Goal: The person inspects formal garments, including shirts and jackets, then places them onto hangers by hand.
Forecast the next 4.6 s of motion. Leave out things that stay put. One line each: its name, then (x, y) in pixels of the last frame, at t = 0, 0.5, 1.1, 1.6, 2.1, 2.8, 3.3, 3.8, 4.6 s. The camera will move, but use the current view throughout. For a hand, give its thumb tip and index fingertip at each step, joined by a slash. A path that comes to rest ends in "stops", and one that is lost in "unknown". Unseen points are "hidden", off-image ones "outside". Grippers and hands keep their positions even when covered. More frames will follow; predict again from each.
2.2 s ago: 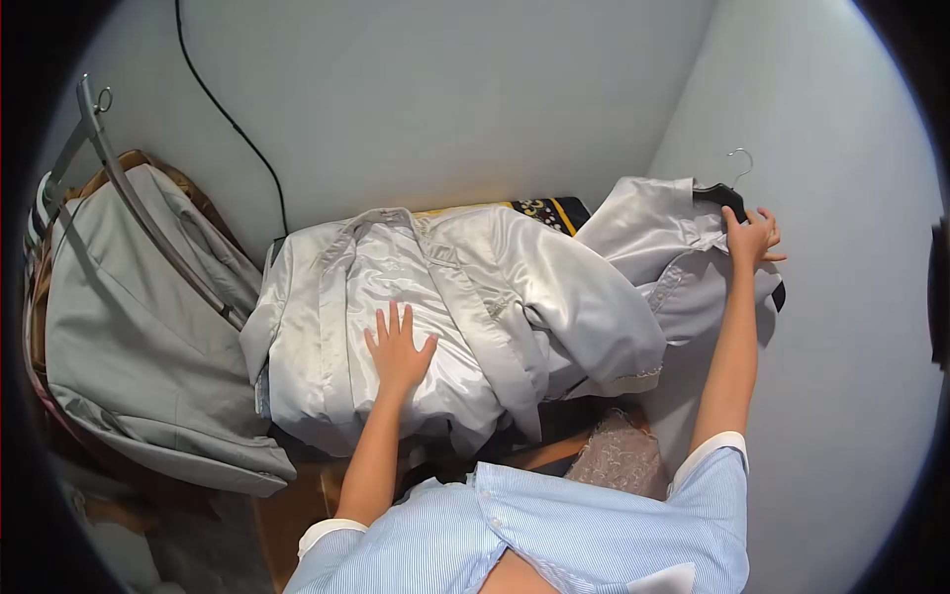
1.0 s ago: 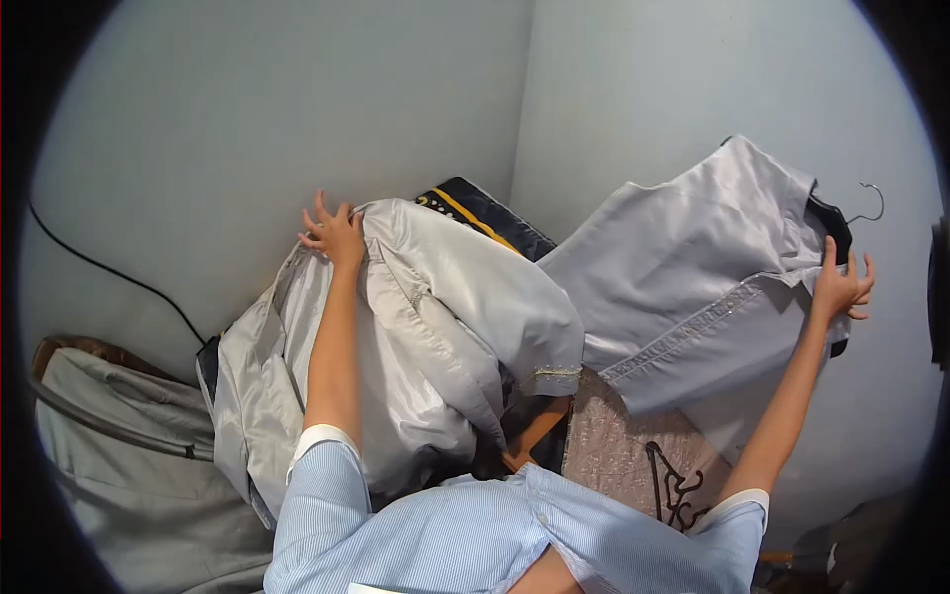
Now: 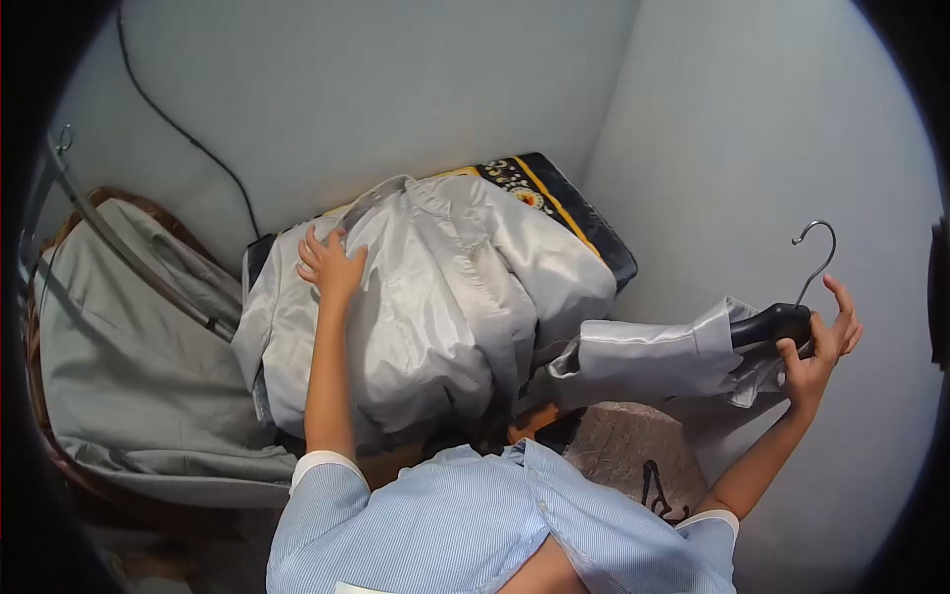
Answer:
silver satin jacket with gold trim: (423, 304) (373, 316) (341, 318) (291, 312) (305, 312) (317, 313) (302, 310) (319, 311) (397, 310)
silver sleeveless shirt: (675, 361) (456, 438) (359, 505) (417, 364) (433, 311) (413, 324) (403, 332) (401, 338) (410, 357)
black hanger with metal hook: (782, 322) (557, 343) (432, 392) (471, 220) (461, 178) (401, 227) (386, 206) (384, 201) (378, 292)
left hand: (363, 250)/(339, 233) (327, 387)/(302, 374) (314, 412)/(302, 396) (333, 345)/(315, 348) (319, 334)/(311, 337) (310, 316)/(309, 327) (302, 371)/(301, 381) (263, 305)/(245, 294) (324, 323)/(311, 308)
right hand: (773, 332)/(801, 330) (549, 375)/(595, 340) (419, 447)/(465, 381) (478, 246)/(514, 238) (470, 190)/(496, 179) (396, 241)/(420, 232) (379, 221)/(405, 212) (375, 225)/(402, 209) (429, 250)/(449, 231)

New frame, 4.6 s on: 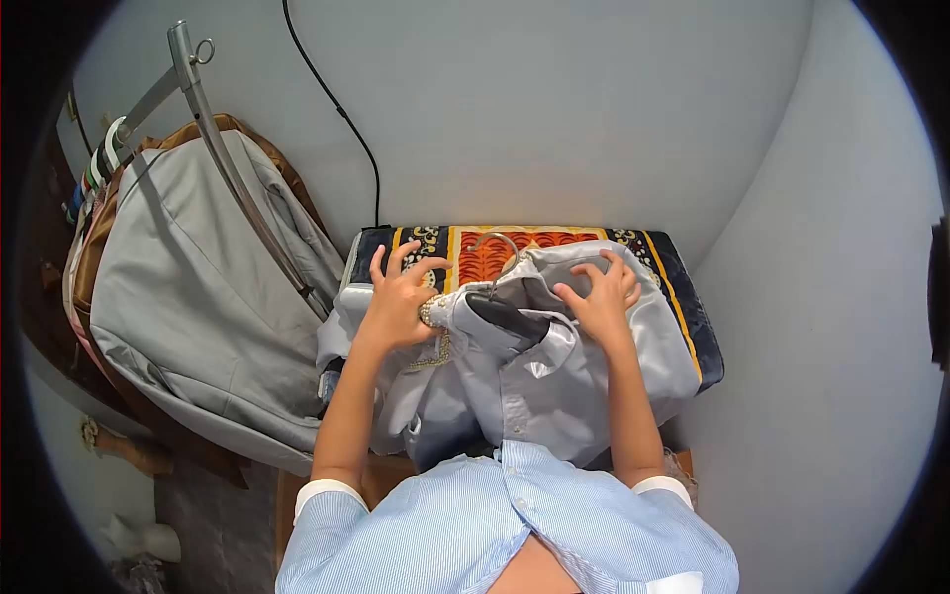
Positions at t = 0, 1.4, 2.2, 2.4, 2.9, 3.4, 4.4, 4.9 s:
silver satin jacket with gold trim: (512, 334) (439, 469) (446, 494) (446, 498) (470, 481) (443, 523) (439, 513) (447, 521)
silver sleeveless shirt: (512, 379) (455, 504) (460, 519) (467, 514) (418, 486) (421, 506) (477, 532) (472, 519)
black hanger with metal hook: (502, 313) (408, 445) (415, 464) (411, 456) (405, 432) (427, 479) (516, 486) (498, 486)
left hand: (442, 325)/(434, 307) (350, 465)/(343, 449) (372, 496)/(363, 488) (374, 488)/(364, 484) (384, 473)/(375, 466) (381, 486)/(372, 476) (346, 478)/(330, 458) (388, 521)/(365, 472)
right hand: (555, 290)/(574, 278) (544, 434)/(574, 426) (564, 472)/(594, 463) (557, 488)/(580, 492) (444, 536)/(460, 544) (468, 511)/(481, 485) (496, 497)/(510, 479) (482, 500)/(497, 479)

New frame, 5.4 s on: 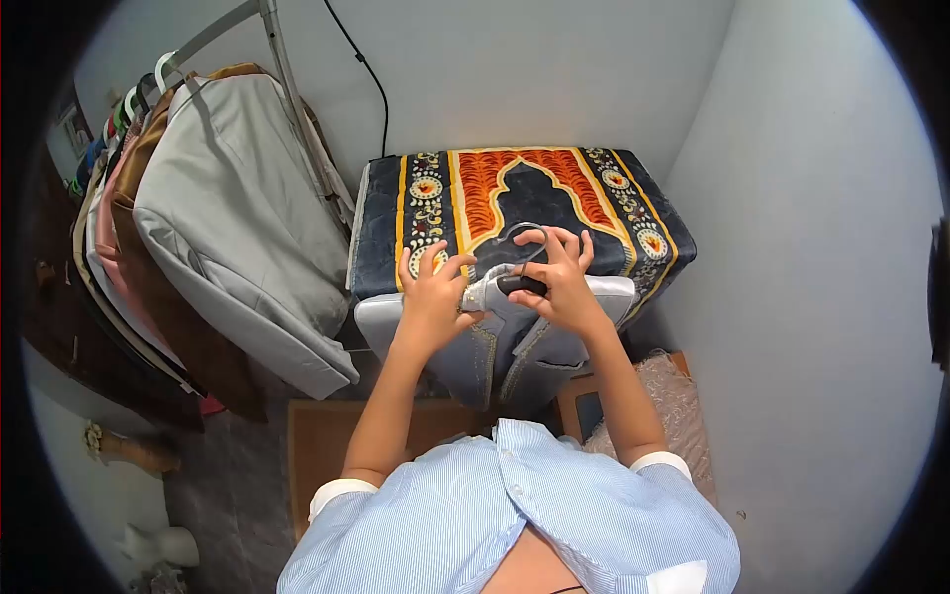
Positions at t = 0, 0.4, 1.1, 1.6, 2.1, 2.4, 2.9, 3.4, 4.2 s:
silver satin jacket with gold trim: (497, 339) (496, 340) (478, 331) (473, 332) (497, 346) (501, 326) (379, 288) (261, 278) (205, 225)
silver sleeveless shirt: (508, 330) (499, 323) (479, 318) (467, 324) (477, 352) (459, 330) hidden hidden hidden
black hanger with metal hook: (520, 285) (503, 282) (487, 288) (467, 290) (486, 324) (454, 292) (311, 172) (210, 91) (190, 67)
left hand: (484, 316)/(463, 294) (457, 308)/(440, 292) (439, 307)/(426, 294) (419, 312)/(409, 298) (427, 337)/(428, 313) (411, 315)/(395, 269) (299, 295)/(288, 294) (209, 366)/(191, 318) (179, 261)/(170, 257)
right hand: (512, 302)/(518, 279) (547, 302)/(550, 251) (521, 325)/(515, 277) (553, 339)/(542, 293) (502, 337)/(483, 326) (450, 293)/(445, 284) (304, 157)/(305, 156) (202, 76)/(203, 74) (180, 58)/(191, 56)

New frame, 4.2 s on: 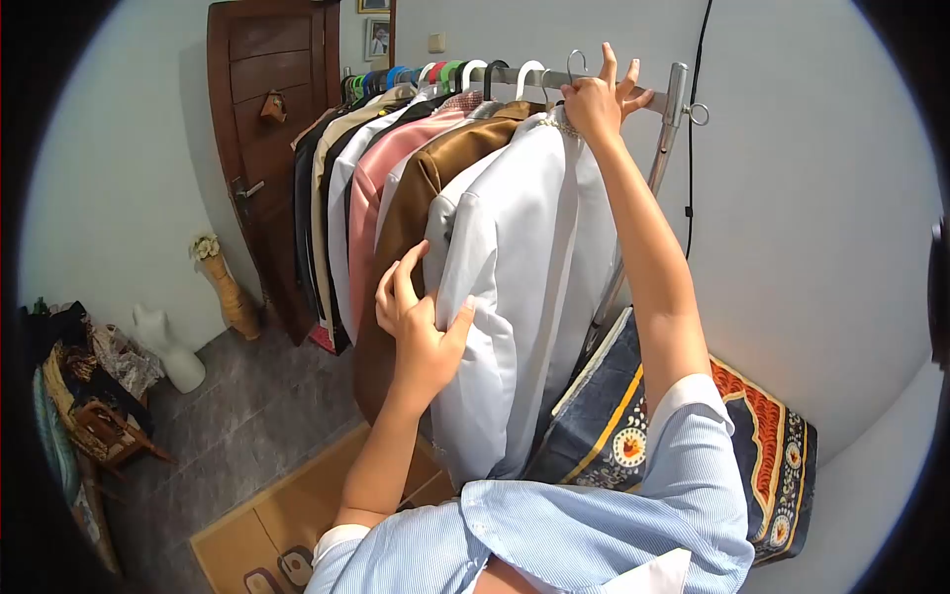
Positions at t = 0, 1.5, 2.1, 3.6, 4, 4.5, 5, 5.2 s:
silver satin jacket with gold trim: (512, 290) (523, 277) (511, 272) (469, 444) hidden hidden hidden hidden
black hanger with metal hook: (567, 104) (573, 127) (573, 127) hidden hidden hidden hidden hidden
left hand: (469, 307)/(458, 288) (420, 415)/(403, 403) (399, 450)/(389, 459) outside outside outside outside outside
right hand: (561, 86)/(571, 92) (452, 331)/(447, 266) (466, 433)/(446, 430) outside outside outside outside outside

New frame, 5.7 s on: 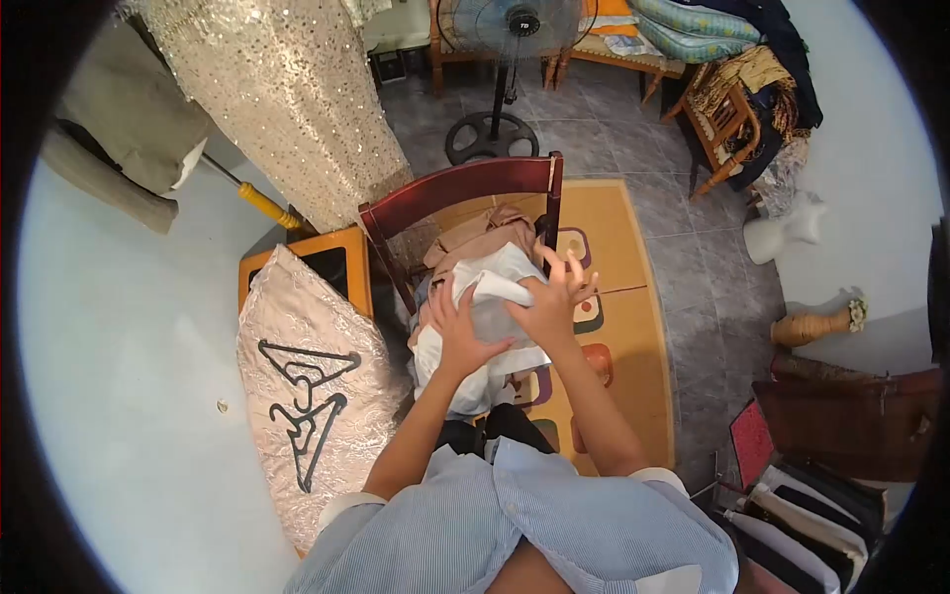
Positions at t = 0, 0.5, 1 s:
white garment: (482, 324) (489, 335) (458, 326)
left hand: (509, 338)/(474, 285) (481, 292)/(471, 270) (382, 250)/(373, 250)
right hand: (507, 298)/(522, 292) (513, 295)/(531, 266) (554, 330)/(567, 314)

